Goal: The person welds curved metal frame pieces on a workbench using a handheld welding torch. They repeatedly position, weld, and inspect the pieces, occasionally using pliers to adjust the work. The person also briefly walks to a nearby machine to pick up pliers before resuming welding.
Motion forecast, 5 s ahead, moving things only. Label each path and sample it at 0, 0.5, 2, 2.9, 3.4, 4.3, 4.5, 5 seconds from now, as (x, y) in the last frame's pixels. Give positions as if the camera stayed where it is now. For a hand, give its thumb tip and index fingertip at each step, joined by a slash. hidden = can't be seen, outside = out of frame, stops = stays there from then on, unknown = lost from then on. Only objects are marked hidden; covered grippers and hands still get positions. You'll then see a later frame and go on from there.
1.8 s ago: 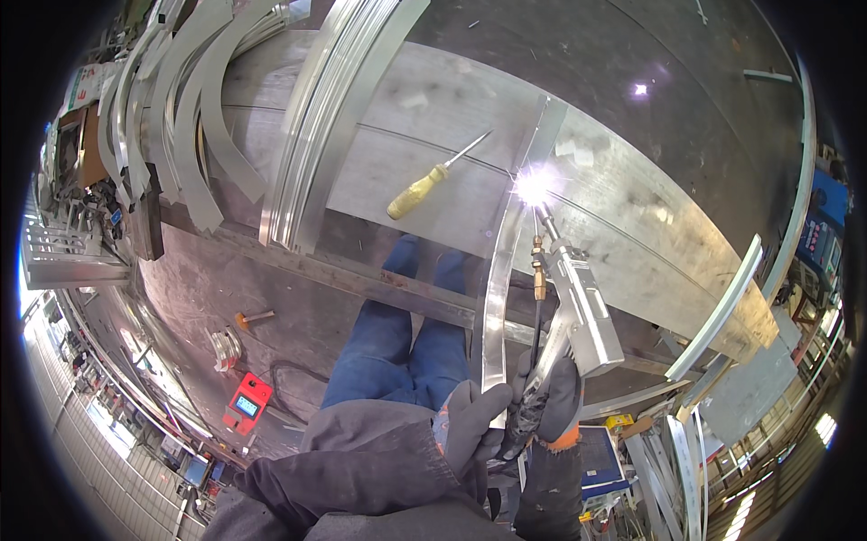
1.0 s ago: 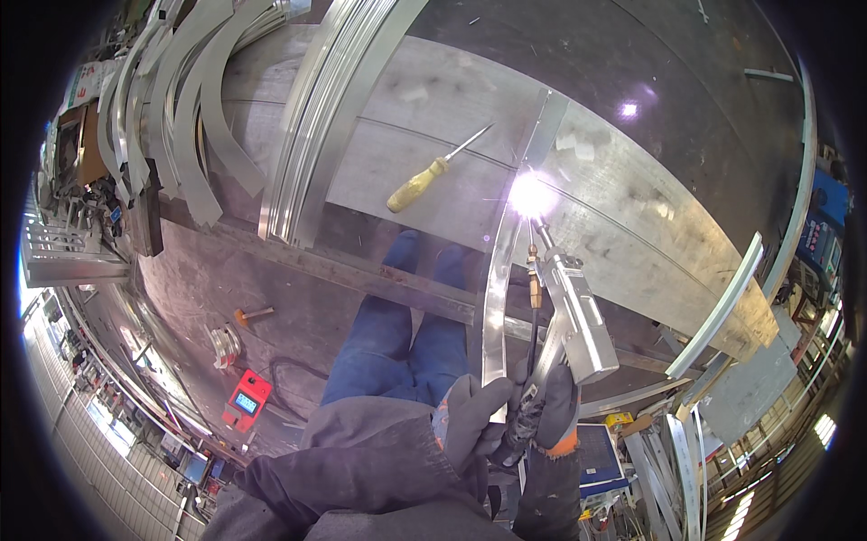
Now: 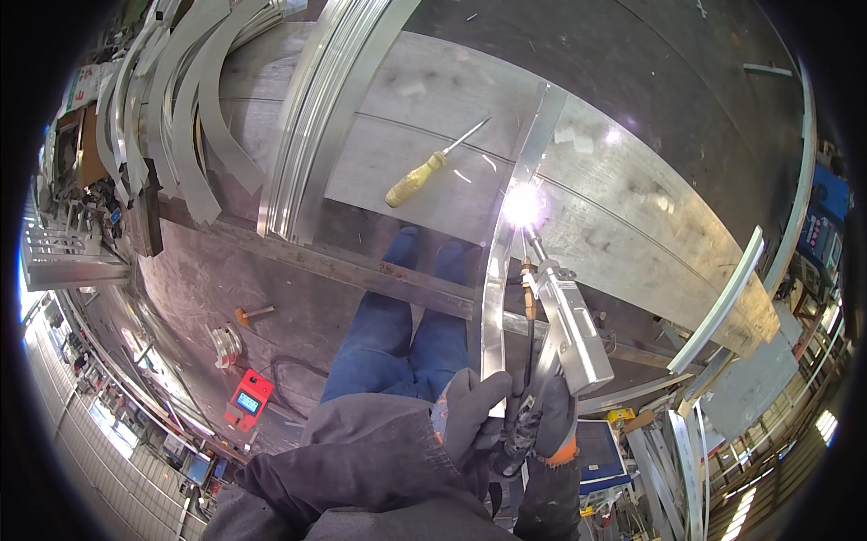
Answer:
handheld laser welding torch: (570, 326) (587, 284) (575, 281) (574, 294) (571, 305) (624, 327) (639, 317) (651, 356)
curved metal frame piece: (497, 265) (498, 260) (499, 259) (497, 260) (498, 262) (505, 212) (501, 188) (512, 167)
left hand: (510, 375)/(511, 388) (506, 375)/(501, 410) (501, 412)/(512, 380) (505, 388)/(504, 397) (505, 387)/(506, 393) (493, 308)/(500, 310) (488, 248)/(496, 239) (500, 216)/(505, 210)
right hand: (547, 381)/(527, 374) (580, 342)/(533, 349) (559, 340)/(540, 336) (552, 353)/(537, 351) (548, 362)/(535, 354) (602, 368)/(566, 356) (612, 350)/(584, 335) (596, 381)/(590, 368)

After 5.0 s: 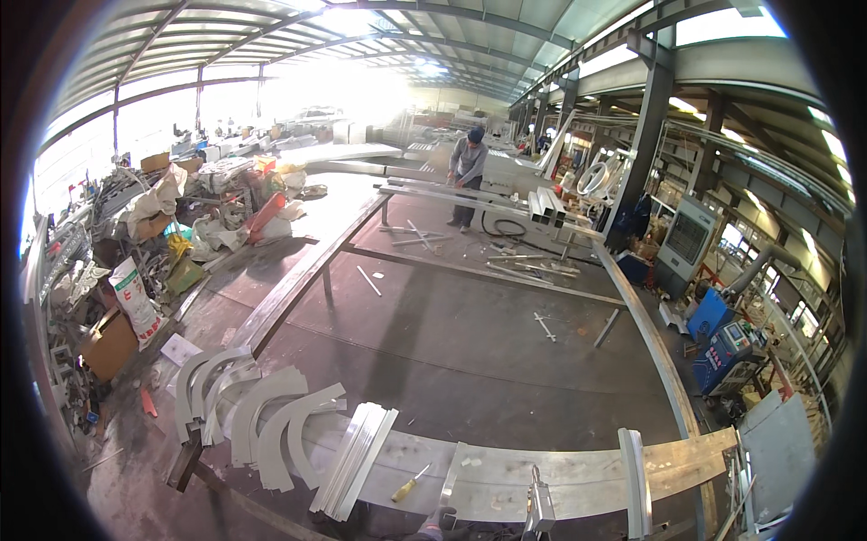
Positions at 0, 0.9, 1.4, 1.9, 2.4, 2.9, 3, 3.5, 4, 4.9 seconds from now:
handheld laser welding torch: (539, 503) (522, 514) (538, 501) (559, 503) (539, 504) (508, 519) (505, 519) (506, 527) (509, 509) (507, 486)
curved metal frame piece: (448, 486) (457, 499) (462, 490) (452, 495) (459, 494) (456, 494) (457, 490) (456, 495) (456, 505) (458, 507)
left hand: (450, 510)/(452, 509) (460, 521)/(462, 522) (462, 540)/(456, 519) (455, 540)/(452, 537) (457, 540)/(452, 526) outside/(441, 526) outside/(440, 524) outside/(465, 532) outside/(481, 537) outside/(487, 540)
right hand: (521, 529)/(518, 529) outside (538, 525)/(532, 528) (551, 530)/(550, 531) (533, 529)/(532, 533) (507, 540)/(504, 540) outside outside (510, 526)/(488, 540) (508, 501)/(492, 505)

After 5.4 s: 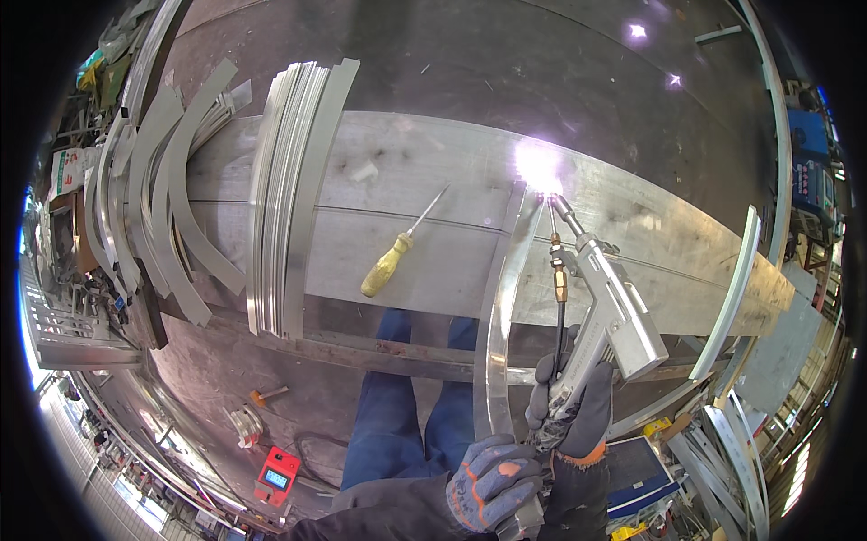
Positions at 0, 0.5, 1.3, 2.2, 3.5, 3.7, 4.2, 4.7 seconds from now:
handheld laser welding torch: (612, 304) (612, 311) (605, 328) (593, 348) (576, 374) (574, 379) (615, 309) (609, 291)
right hand: (611, 365)/(561, 352) (607, 370)/(571, 346) (608, 383)/(555, 380) (591, 405)/(554, 387) (566, 430)/(538, 431) (560, 436)/(538, 432) (615, 370)/(552, 381) (618, 350)/(555, 361)

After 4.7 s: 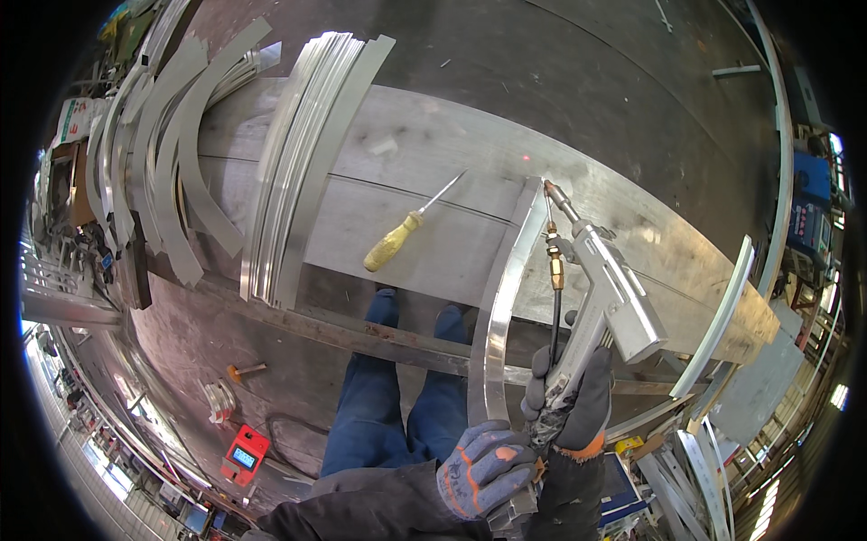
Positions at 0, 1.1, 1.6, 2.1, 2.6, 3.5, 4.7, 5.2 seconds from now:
handheld laser welding torch: (612, 289) (603, 302) (600, 312) (595, 326) (592, 338) (578, 359) (630, 236) (756, 423)
curved metal frame piece: (499, 325) (500, 323) (499, 325) (500, 325) (499, 327) (499, 331) (519, 328) outside
left hand: (515, 486)/(532, 468) (516, 491)/(540, 465) (516, 492)/(541, 465) (517, 495)/(537, 466) (512, 494)/(536, 467) (520, 489)/(538, 467) (430, 366)/(424, 339) outside
right hand: (616, 347)/(553, 354) (600, 361)/(562, 337) (599, 368)/(559, 344) (590, 383)/(555, 365) (590, 391)/(544, 386) (575, 418)/(541, 408) (605, 258)/(585, 250) (626, 540)/(639, 480)

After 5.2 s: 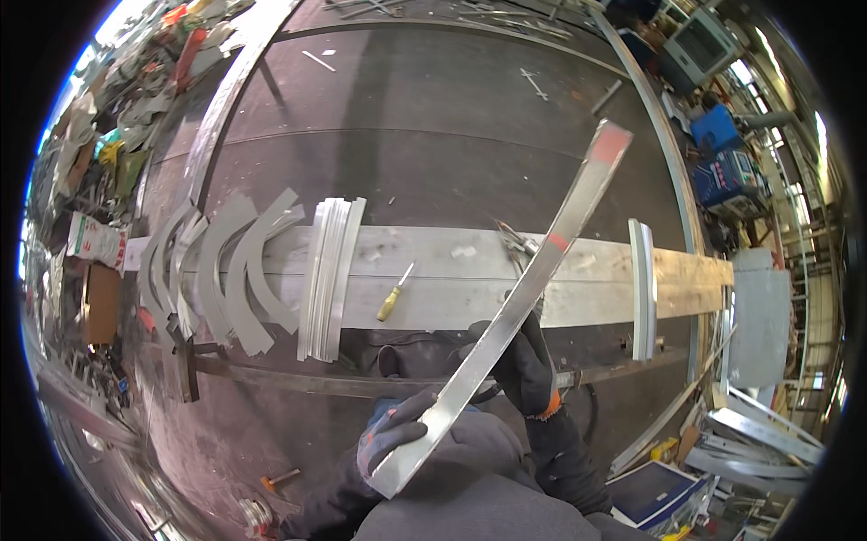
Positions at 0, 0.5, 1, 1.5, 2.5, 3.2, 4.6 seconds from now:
handheld laser welding torch: (524, 257) (541, 253) (545, 252) (539, 261) (502, 332) (481, 327) (521, 297)
curved metal frame piece: (519, 306) (552, 291) (515, 286) (440, 306) (442, 311) (443, 316) (441, 305)
left hand: (433, 458)/(420, 429) (439, 462)/(420, 440) (435, 423)/(444, 388) (455, 372)/(451, 369) (463, 386)/(444, 371) (466, 388)/(444, 374) (461, 385)/(452, 374)
right hand: (518, 335)/(504, 308) (534, 332)/(526, 297) (524, 302)/(514, 281) (536, 292)/(553, 288) (512, 363)/(494, 377) (492, 352)/(476, 379) (529, 327)/(511, 341)

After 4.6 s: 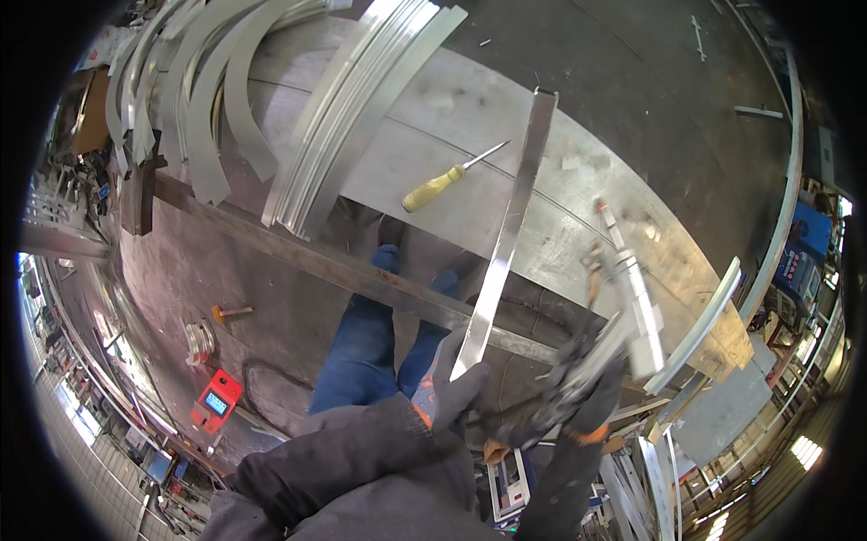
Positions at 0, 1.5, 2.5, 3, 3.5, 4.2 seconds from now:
handheld laser welding torch: (634, 308) (636, 210) stops
curved metal frame piece: (511, 230) (725, 268) (591, 307) (565, 308) (318, 181) (433, 173)
yellow-handled screwdriver: (450, 177) (450, 177) (450, 177) (450, 177) (463, 169) (427, 412)
left hand: (482, 371)/(475, 337) (480, 384)/(501, 348) unknown
right hand: (615, 354)/(577, 345) (544, 428)/(574, 392) (495, 373)/(475, 356) (474, 344)/(486, 335) (405, 187)/(416, 174) (411, 386)/(417, 384)

